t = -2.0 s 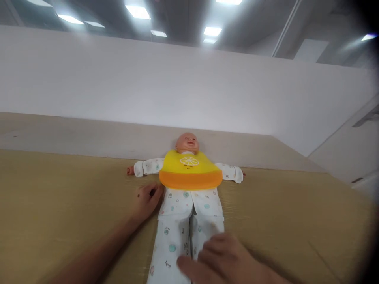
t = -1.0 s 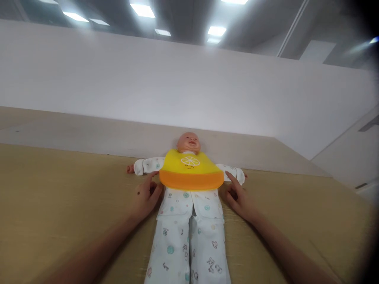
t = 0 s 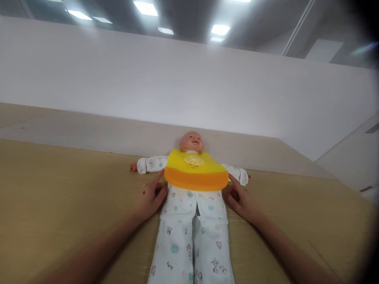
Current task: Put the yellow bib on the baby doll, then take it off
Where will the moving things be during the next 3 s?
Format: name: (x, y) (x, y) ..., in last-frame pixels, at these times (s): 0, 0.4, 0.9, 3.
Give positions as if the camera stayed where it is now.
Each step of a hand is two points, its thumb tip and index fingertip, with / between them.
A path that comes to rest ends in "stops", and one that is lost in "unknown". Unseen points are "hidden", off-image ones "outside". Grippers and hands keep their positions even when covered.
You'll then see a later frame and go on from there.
yellow bib with orange pocket: (195, 171) (195, 171) (195, 170) (192, 178)
left hand: (165, 187)/(165, 170) (164, 187)/(165, 171) (160, 185)/(164, 186) (176, 134)/(183, 141)
right hand: (228, 194)/(227, 175) (229, 193)/(226, 176) (230, 191)/(225, 187) (206, 141)/(198, 145)

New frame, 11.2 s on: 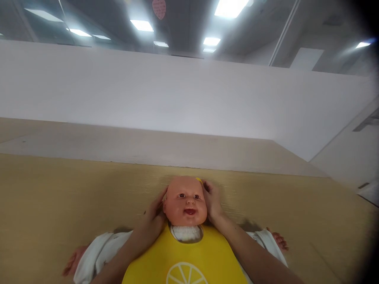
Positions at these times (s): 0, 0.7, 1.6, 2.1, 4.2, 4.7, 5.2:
yellow bib with orange pocket: (186, 265) (187, 266) (190, 269) (187, 267) hidden hidden (330, 244)
left hand: (167, 210)/(167, 189) (166, 211)/(168, 190) (164, 208)/(169, 197) (165, 201)/(158, 185) (161, 200)/(162, 193) (164, 201)/(165, 196) (165, 202)/(165, 196)
right hand: (198, 182)/(198, 187) (197, 183)/(195, 188) (211, 184)/(209, 190) (204, 181)/(208, 186) unknown

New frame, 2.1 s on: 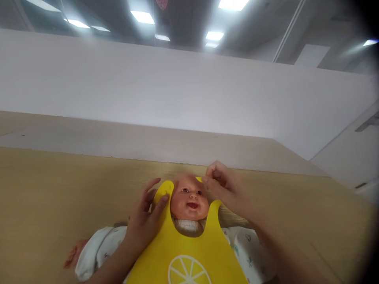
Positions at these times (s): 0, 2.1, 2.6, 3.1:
yellow bib with orange pocket: (187, 260) hidden hidden (326, 241)
left hand: (166, 197)/(158, 181) (161, 196)/(162, 189) (164, 196)/(165, 191) (165, 197)/(166, 192)

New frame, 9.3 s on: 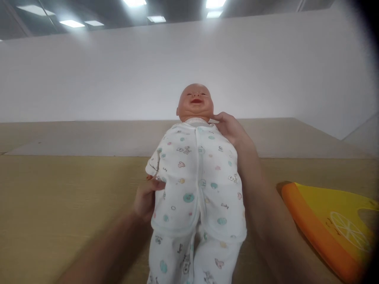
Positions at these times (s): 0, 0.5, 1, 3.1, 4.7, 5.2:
left hand: (165, 186)/(176, 169) (170, 179)/(178, 169) (173, 180)/(182, 176) (175, 181)/(180, 179) (170, 180)/(170, 166) (167, 191)/(170, 186)

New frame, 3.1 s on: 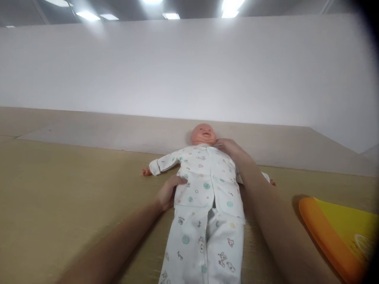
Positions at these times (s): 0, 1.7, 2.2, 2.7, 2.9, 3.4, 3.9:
left hand: (186, 181)/(191, 179) (181, 179)/(181, 164) (179, 190)/(180, 185) unknown

